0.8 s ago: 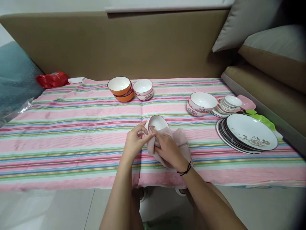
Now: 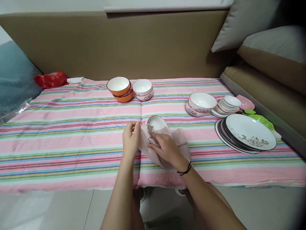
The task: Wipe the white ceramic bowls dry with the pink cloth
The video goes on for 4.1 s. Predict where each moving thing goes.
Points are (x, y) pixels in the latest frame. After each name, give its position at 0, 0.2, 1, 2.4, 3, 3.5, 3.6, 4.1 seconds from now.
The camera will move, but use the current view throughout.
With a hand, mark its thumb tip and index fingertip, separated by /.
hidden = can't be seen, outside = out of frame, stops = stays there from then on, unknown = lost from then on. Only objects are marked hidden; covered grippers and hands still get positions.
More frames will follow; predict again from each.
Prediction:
white ceramic bowl with red pattern: (156, 127) (153, 127) (154, 127) (154, 129) (154, 129) (155, 130) stops
left hand: (140, 122)/(142, 126) (142, 124)/(142, 125) (149, 125)/(145, 124) (148, 127)/(145, 122) (151, 138)/(142, 123) (148, 138)/(143, 124) stops
right hand: (148, 144)/(149, 135) (149, 141)/(148, 141) (148, 146)/(151, 144) (153, 148)/(147, 147) (149, 151)/(147, 139) (153, 147)/(147, 138) stops

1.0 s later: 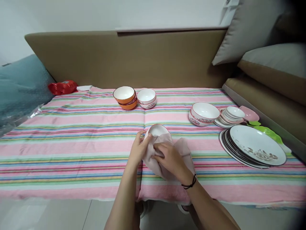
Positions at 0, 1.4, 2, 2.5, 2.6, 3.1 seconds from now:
left hand: (152, 134)/(149, 132) (151, 135)/(149, 130) (154, 147)/(145, 131) (151, 146)/(147, 132) stops
right hand: (152, 155)/(154, 153) (156, 157)/(150, 156) (152, 160)/(150, 147) stops

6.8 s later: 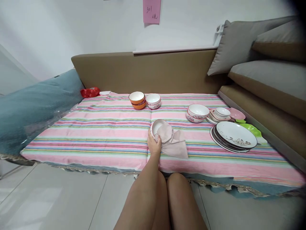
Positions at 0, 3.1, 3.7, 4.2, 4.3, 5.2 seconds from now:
white ceramic bowl with red pattern: (160, 130) (161, 126) stops
pink cloth: (173, 142) (173, 142) (173, 142) (171, 141) (172, 141) (171, 135)
left hand: (158, 136)/(150, 129) (157, 124)/(154, 124) (153, 121)/(156, 123) (156, 121)/(157, 123) (157, 121)/(158, 123) unknown

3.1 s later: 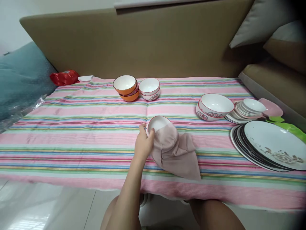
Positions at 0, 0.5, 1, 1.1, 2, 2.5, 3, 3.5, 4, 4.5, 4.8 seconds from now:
pink cloth: (175, 152) (175, 152) (174, 149) (174, 149) (174, 144) (173, 148) stops
left hand: (152, 128)/(148, 125) (147, 124)/(152, 126) (151, 125)/(153, 125) (152, 126)/(154, 125) unknown

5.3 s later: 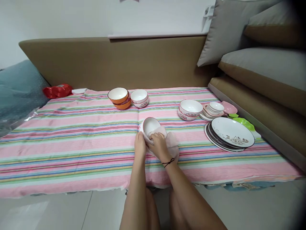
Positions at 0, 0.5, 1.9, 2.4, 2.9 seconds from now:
left hand: (140, 132)/(144, 133) (140, 154)/(139, 148) unknown
right hand: (147, 140)/(149, 142) (153, 147)/(149, 146) (150, 146)/(148, 145) stops

